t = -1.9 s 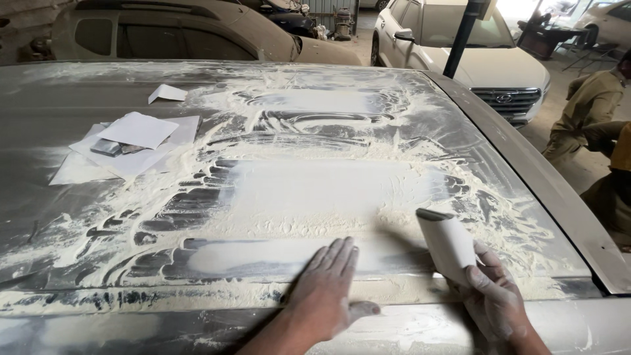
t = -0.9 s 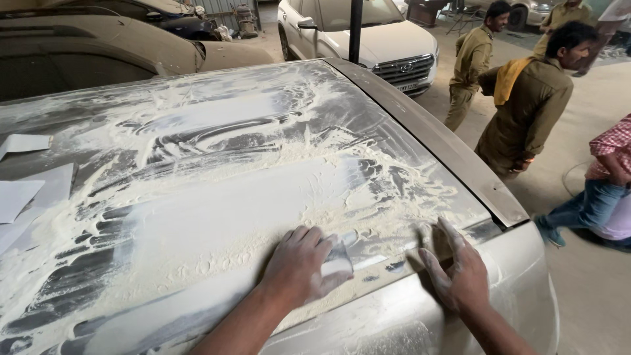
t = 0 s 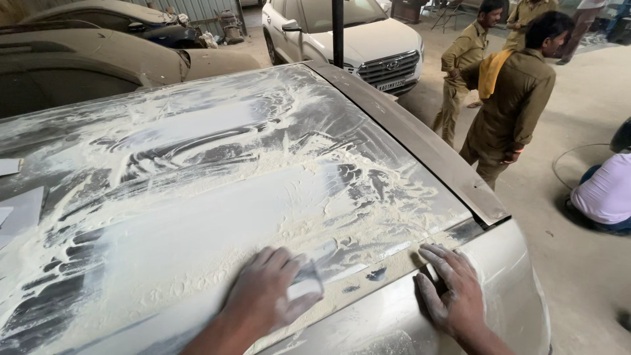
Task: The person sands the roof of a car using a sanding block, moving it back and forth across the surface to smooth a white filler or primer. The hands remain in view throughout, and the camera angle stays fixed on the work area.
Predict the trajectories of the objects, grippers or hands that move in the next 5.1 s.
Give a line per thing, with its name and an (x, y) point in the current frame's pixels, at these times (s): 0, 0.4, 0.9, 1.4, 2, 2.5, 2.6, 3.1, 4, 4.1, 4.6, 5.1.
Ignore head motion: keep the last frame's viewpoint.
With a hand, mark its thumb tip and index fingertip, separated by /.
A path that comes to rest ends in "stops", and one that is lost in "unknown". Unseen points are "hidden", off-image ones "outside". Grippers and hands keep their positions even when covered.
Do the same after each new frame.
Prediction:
sanding block wrapped in white sandpaper: (299, 281) (288, 290) (307, 278) (278, 295) (289, 275) (285, 279) (314, 254) outside outside outside (163, 334) (227, 311)
left hand: (317, 300)/(301, 265) (311, 304)/(295, 265) (325, 296)/(304, 265) (299, 314)/(282, 270) (304, 291)/(289, 257) (301, 296)/(287, 260) (331, 271)/(314, 236) outside outside outside (185, 346)/(162, 306) (250, 335)/(235, 291)
right hand: (422, 275)/(422, 249) (422, 274)/(422, 249) (429, 276)/(422, 254) (431, 274)/(426, 253) (429, 271)/(425, 251) (428, 266)/(424, 249) (427, 264)/(423, 245) (292, 287)/(330, 229) (276, 322)/(289, 251) (309, 295)/(326, 233) outside/(221, 298) (398, 280)/(396, 258)

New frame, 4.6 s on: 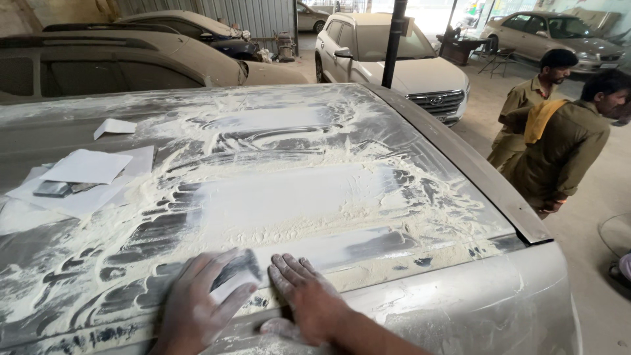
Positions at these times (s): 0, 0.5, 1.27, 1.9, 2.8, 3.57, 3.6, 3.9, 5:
sanding block wrapped in white sandpaper: (233, 277) (282, 274) (334, 266) (362, 260) (144, 303) (103, 352) outside outside outside
left hand: (250, 290)/(234, 256) (299, 297)/(289, 260) (339, 287)/(329, 253) (375, 276)/(362, 242) (162, 322)/(156, 285) (115, 348)/(112, 324) outside/(81, 345) outside (144, 350)/(129, 335)
right hand: (262, 326)/(277, 264) (432, 285)/(432, 266) (436, 297)/(435, 276) (442, 293)/(439, 277) (436, 287)/(440, 270) (325, 299)/(340, 243) (312, 304)/(327, 246) outside/(181, 281) (378, 277)/(397, 229)

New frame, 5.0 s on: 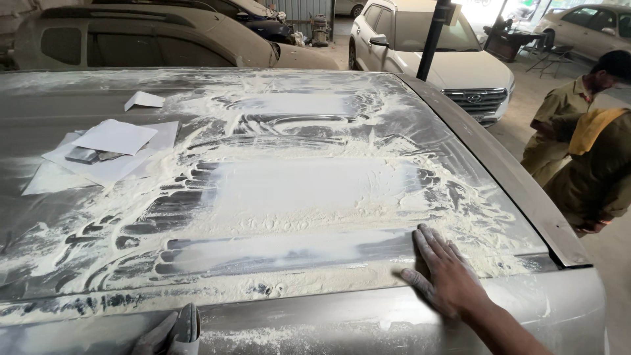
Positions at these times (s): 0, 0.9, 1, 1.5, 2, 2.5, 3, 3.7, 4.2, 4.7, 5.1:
sanding block wrapped in white sandpaper: (185, 330) (269, 272) (293, 268) (363, 262) (346, 267) (332, 270) (344, 269) (328, 274) (306, 272) (293, 269) (263, 253)
left hand: (161, 315)/(149, 299) (284, 295)/(275, 250) (306, 294)/(303, 250) (365, 282)/(358, 248) (349, 285)/(344, 250) (350, 290)/(338, 252) (358, 288)/(349, 249) (342, 300)/(331, 256) (294, 305)/(282, 259) (254, 293)/(273, 248) (233, 290)/(245, 250)
right hand: (396, 274)/(420, 228) (366, 255)/(363, 237) (411, 259)/(414, 241) (472, 286)/(473, 274) (474, 296)/(477, 283) (471, 295)/(475, 281) (470, 294)/(473, 281) (375, 301)/(381, 257) (319, 299)/(324, 241) (302, 289)/(316, 239) (279, 291)/(295, 246)

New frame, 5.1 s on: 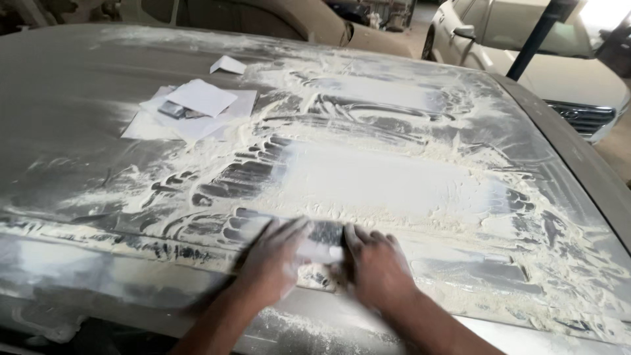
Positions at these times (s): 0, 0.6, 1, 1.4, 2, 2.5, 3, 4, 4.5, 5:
sanding block wrapped in white sandpaper: (322, 242) (279, 259) (263, 233) (256, 229) (256, 224) (439, 258) (542, 327) (521, 278) (482, 255) (334, 245)
left hand: (289, 270)/(305, 233) (243, 263)/(272, 237) (230, 272)/(256, 259) (230, 248)/(243, 217) (236, 239)/(246, 204) (337, 275)/(295, 223) (494, 337)/(455, 255) (449, 270)/(415, 219) (403, 214)/(400, 204) (334, 236)/(324, 228)
right hand: (334, 284)/(356, 242) (285, 267)/(306, 226) (274, 267)/(296, 238) (279, 260)/(293, 237) (263, 257)/(288, 243) (475, 263)/(450, 272) (595, 353)/(561, 347) (550, 305)/(536, 296) (500, 283)/(504, 264) (340, 270)/(340, 233)

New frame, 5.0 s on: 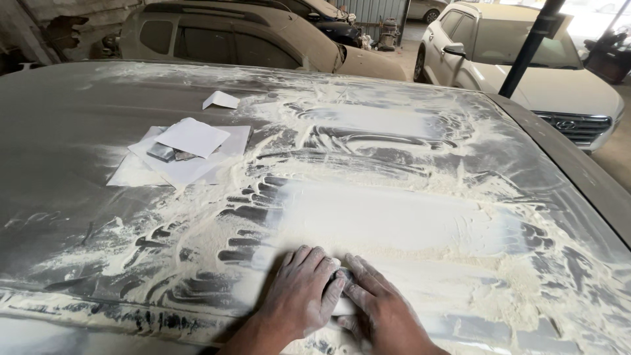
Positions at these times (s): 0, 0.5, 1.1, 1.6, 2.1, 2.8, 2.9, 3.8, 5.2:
sanding block wrapped in white sandpaper: (337, 291) (322, 291) (348, 271) (373, 294) (376, 257) (391, 271) (393, 259) (434, 314) (458, 269)
left hand: (337, 280)/(326, 271) (325, 265)/(319, 258) (350, 260)/(344, 251) (377, 269)/(372, 258) (380, 252)/(372, 248) (393, 258)/(386, 255) (395, 254)/(388, 251) (442, 290)/(433, 273) (463, 265)/(454, 261)
right hand: (346, 320)/(343, 277) (328, 299)/(318, 264) (358, 293)/(350, 260) (378, 281)/(378, 258) (388, 292)/(378, 258) (400, 296)/(389, 261) (406, 295)/(392, 263) (437, 298)/(428, 278) (469, 307)/(450, 274)

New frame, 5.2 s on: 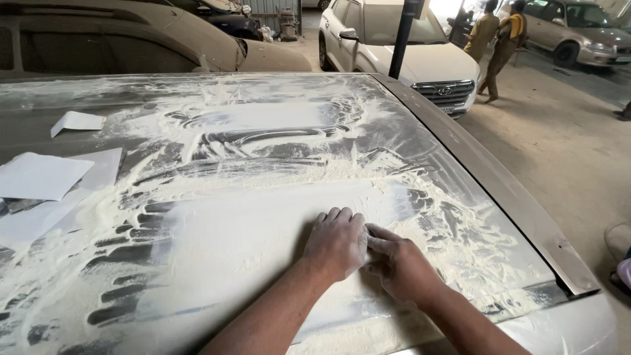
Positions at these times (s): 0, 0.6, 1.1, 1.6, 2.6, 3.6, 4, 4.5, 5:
sanding block wrapped in white sandpaper: (363, 247) (357, 296) (373, 307) (447, 258) (325, 247) (362, 232) (371, 226) (387, 243) (403, 259)
left hand: (364, 243)/(358, 240) (356, 273)/(349, 263) (298, 290)/(260, 251) (428, 312)/(395, 251) (66, 340)/(6, 327) (68, 343)/outside (59, 352)/outside (51, 354)/outside outside
right hand: (378, 278)/(358, 253) (358, 298)/(350, 266) (391, 337)/(392, 299) (466, 283)/(469, 260) (318, 251)/(319, 233) (367, 235)/(360, 221) (382, 232)/(370, 216) (380, 235)/(380, 222) (390, 248)/(389, 231)

